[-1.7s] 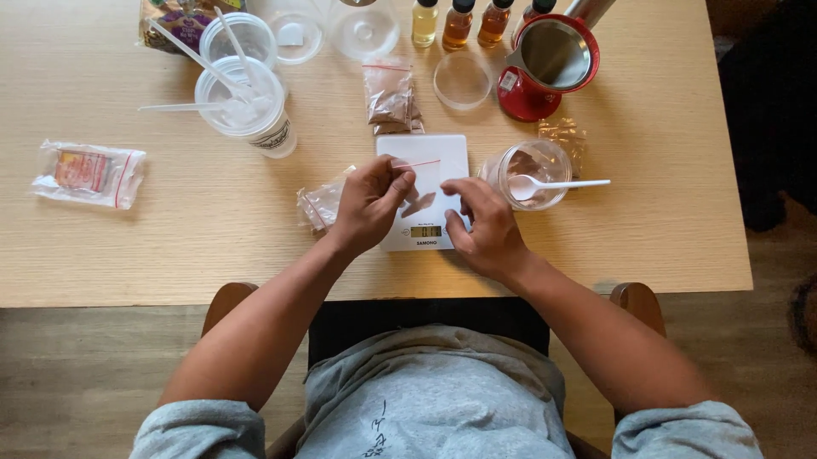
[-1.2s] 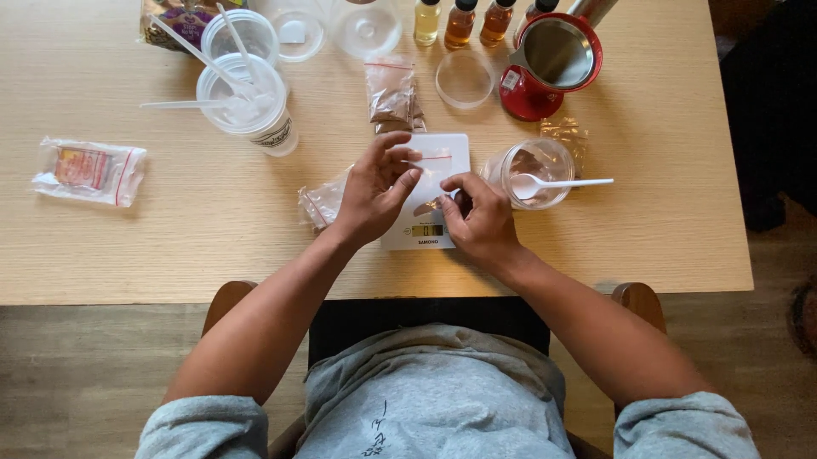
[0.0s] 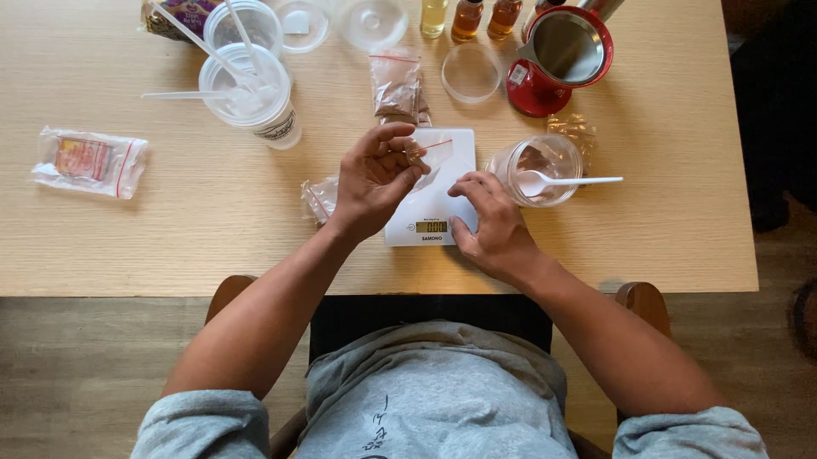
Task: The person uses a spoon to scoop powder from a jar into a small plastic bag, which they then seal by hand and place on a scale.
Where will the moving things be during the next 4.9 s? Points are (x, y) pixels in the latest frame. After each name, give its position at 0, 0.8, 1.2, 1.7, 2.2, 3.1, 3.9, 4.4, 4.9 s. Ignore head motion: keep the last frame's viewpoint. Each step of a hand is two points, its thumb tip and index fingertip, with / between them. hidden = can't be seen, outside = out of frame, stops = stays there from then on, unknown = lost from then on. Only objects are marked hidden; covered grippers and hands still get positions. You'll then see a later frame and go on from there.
left hand: (421, 170)/(411, 127) (397, 163)/(395, 114) (400, 166)/(402, 132) (417, 178)/(431, 166) (427, 201)/(434, 206) (414, 168)/(413, 135) (409, 160)/(416, 140) (410, 156)/(402, 129) (425, 178)/(420, 129)
right hand: (454, 216)/(449, 190) (460, 205)/(447, 192) (457, 201)/(445, 192) (455, 191)/(441, 181) (455, 192)/(441, 183) (452, 191)/(440, 179) (436, 197)/(433, 194) (452, 179)/(449, 179) (436, 194)/(444, 180)

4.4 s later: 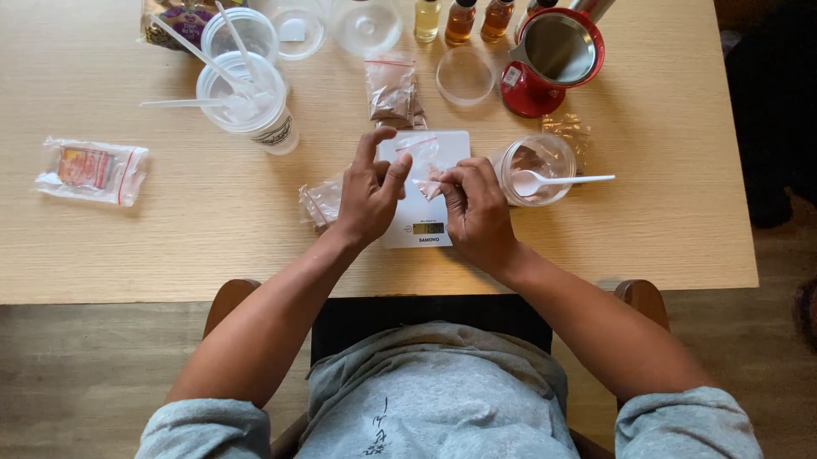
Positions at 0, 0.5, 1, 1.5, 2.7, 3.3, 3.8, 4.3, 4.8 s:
small zip bag with brown powder: (423, 166) (426, 177) (439, 157) (429, 143) (380, 106) (386, 74) (390, 82) stops
left hand: (404, 158)/(396, 133) (420, 180)/(413, 132) (430, 193)/(439, 178) (420, 179)/(426, 149) (375, 151)/(372, 129) (376, 157)/(373, 126) (402, 197)/(385, 137) (410, 222)/(397, 146) (414, 218)/(399, 147)
right hand: (446, 181)/(443, 181) (430, 195)/(438, 182) (444, 184)/(443, 171) (434, 173)/(433, 146) (394, 121)/(391, 96) (395, 80)/(407, 49) (391, 107)/(393, 89) (398, 123)/(398, 104) (412, 153)/(409, 137)

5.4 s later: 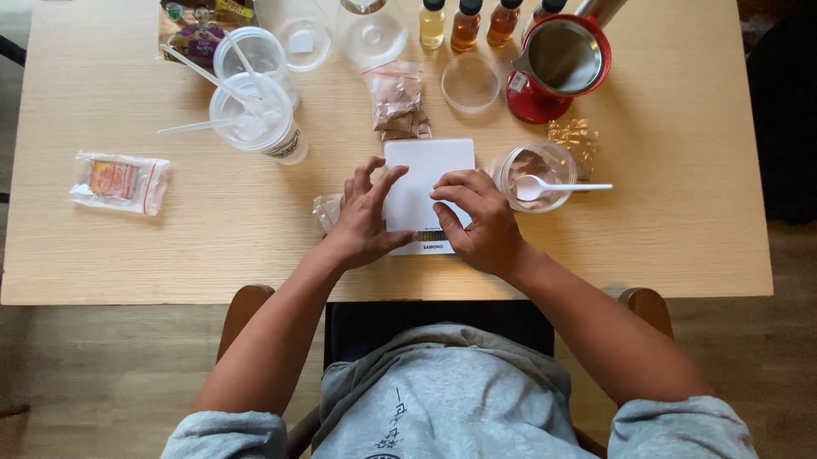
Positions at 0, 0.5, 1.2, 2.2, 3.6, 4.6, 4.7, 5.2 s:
empty clear zip bag: hidden hidden (367, 205) (401, 191) (446, 165) (418, 183) (418, 181) (426, 194)
left hand: (417, 234)/(406, 168) (380, 217)/(386, 182) (362, 207)/(361, 179) (403, 179)/(400, 181) (428, 187)/(433, 191) (405, 203)/(406, 213) (403, 201)/(405, 213) (424, 196)/(420, 212)
right hand: (436, 206)/(429, 196) (435, 199)/(428, 192) (434, 199)/(426, 192) (433, 186)/(420, 173) (443, 189)/(470, 149) (417, 200)/(435, 149) (418, 201)/(438, 148) (433, 203)/(436, 186)

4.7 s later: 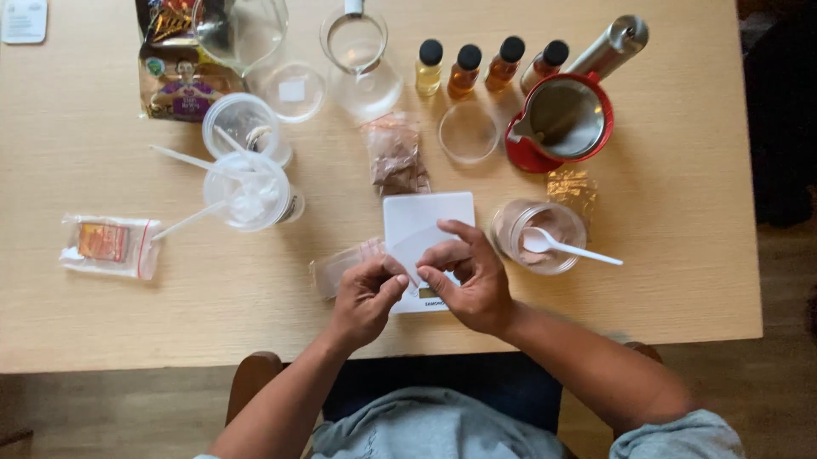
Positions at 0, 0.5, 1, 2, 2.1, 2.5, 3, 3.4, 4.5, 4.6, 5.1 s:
empty clear zip bag: (420, 254) (429, 271) (441, 270) (427, 268) (425, 265) (427, 268) (420, 261) (421, 261) (448, 271) (447, 276) (440, 275)
left hand: (405, 273)/(407, 284) (426, 268)/(422, 284) (447, 285)/(435, 290) (433, 271)/(425, 297) (440, 279)/(423, 303) (428, 270)/(415, 292) (420, 259)/(413, 280) (421, 262)/(413, 280) (451, 285)/(439, 257) (458, 287)/(451, 252) (451, 285)/(435, 248)
right hand: (421, 275)/(439, 223) (437, 287)/(439, 269) (446, 267)/(440, 277) (438, 288)/(433, 255) (440, 288)/(433, 259) (442, 275)/(441, 256) (445, 303)/(445, 281) (446, 267)/(443, 258) (456, 269)/(461, 269) (444, 278)/(451, 284) (450, 274)/(440, 276)

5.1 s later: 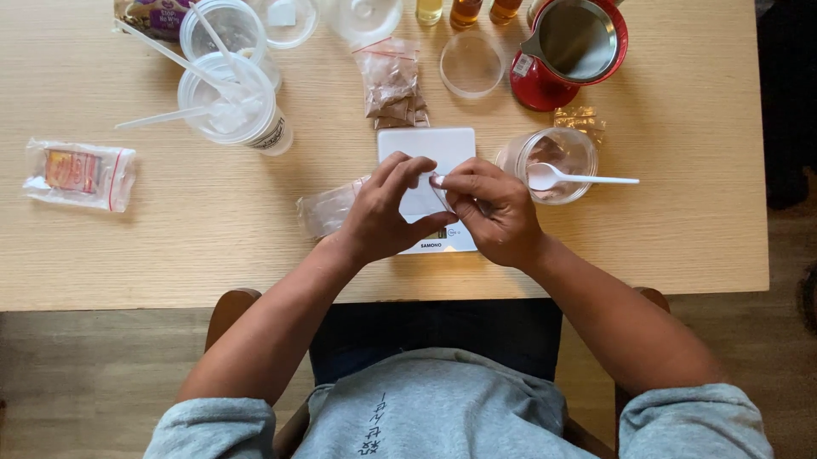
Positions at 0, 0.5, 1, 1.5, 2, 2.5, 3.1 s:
empty clear zip bag: (439, 194) (440, 201) (446, 213) (436, 223) (449, 214) (454, 203) (532, 193)
left hand: (451, 210)/(435, 162) (457, 221)/(442, 171) (467, 234)/(457, 182) (461, 243)/(462, 192) (466, 218)/(460, 182) (474, 213)/(460, 171) (549, 222)/(548, 169)
right hand: (451, 189)/(439, 191) (455, 195)/(441, 188) (467, 213)/(444, 221) (454, 223)/(446, 221) (463, 215)/(452, 213) (496, 198)/(488, 192) (588, 187)/(590, 175)

